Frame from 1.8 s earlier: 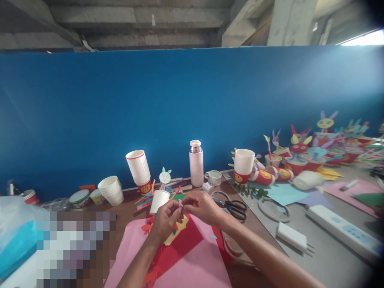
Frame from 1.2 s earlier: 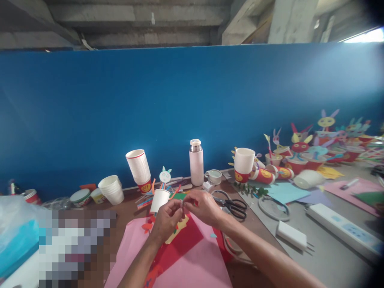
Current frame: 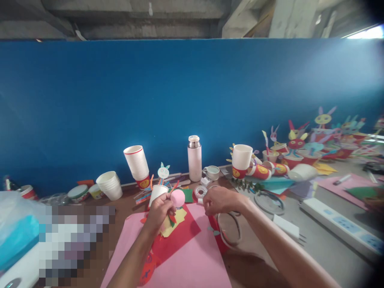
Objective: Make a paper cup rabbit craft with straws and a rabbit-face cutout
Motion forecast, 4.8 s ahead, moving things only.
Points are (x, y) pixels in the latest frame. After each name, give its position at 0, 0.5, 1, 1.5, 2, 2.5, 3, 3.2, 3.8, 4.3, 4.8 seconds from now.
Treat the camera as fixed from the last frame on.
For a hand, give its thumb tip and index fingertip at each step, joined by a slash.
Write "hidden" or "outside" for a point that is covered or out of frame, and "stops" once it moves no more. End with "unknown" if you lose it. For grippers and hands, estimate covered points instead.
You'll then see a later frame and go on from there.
black-handled scissors: (229, 201) (229, 201) (229, 201) (229, 201) (229, 201) (229, 201) (234, 199) (231, 198) (181, 213) (169, 215) (176, 203)
pink paper circle: (178, 198) (178, 198) (184, 201) (183, 199) (179, 194) (178, 195) (181, 197) (181, 198) (173, 190) (165, 186) (147, 179)
left hand: (174, 202)/(175, 202) (175, 203)/(175, 200) (177, 197)/(179, 201) (179, 198)/(179, 207) (178, 198)/(178, 206) (176, 199)/(175, 203) (179, 201)/(177, 205) (179, 201)/(178, 205) (174, 194)/(173, 196) (167, 191)/(163, 195) (150, 187)/(146, 189)
right hand: (209, 209)/(209, 212) (193, 196)/(183, 188) (189, 193)/(188, 199) (189, 193)/(190, 200) (208, 185)/(208, 189) (224, 198)/(224, 195) (226, 190)/(228, 191) (219, 185)/(222, 189) (182, 200)/(185, 211) (176, 216)/(169, 210) (179, 207)/(176, 204)

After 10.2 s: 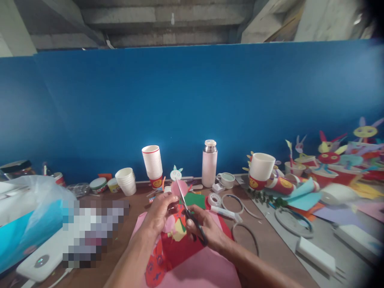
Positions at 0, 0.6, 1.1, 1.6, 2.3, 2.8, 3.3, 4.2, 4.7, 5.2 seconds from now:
black-handled scissors: (189, 212) (189, 212) (188, 214) (188, 215) (186, 218) (185, 218) (186, 218) (187, 214) (185, 219) (185, 219)
pink paper circle: (179, 189) (179, 189) (178, 189) (176, 190) (174, 192) (173, 192) (174, 195) (178, 190) (176, 195) (176, 196)
left hand: (179, 197)/(177, 200) (178, 198)/(177, 200) (177, 198)/(175, 200) (178, 198)/(177, 200) (174, 200)/(171, 204) (174, 200)/(172, 203) (175, 203)/(173, 206) (179, 200)/(176, 204) (174, 205)/(172, 206) (174, 204)/(171, 207)
right hand: (188, 222)/(186, 218) (187, 223)/(187, 219) (186, 223)/(186, 220) (186, 223)/(185, 219) (183, 226)/(184, 222) (183, 228)/(183, 222) (185, 227)/(184, 222) (186, 224)/(184, 217) (184, 229)/(182, 221) (183, 230)/(182, 221)

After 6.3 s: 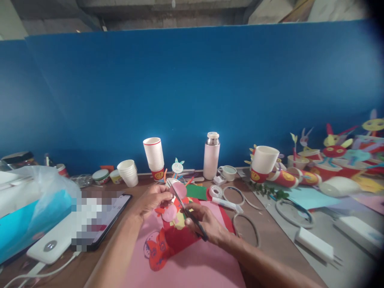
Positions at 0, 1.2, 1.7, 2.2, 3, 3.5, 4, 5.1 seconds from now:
pink paper circle: (178, 190) (179, 193) (180, 194) (179, 194) (179, 195) (178, 195) stops

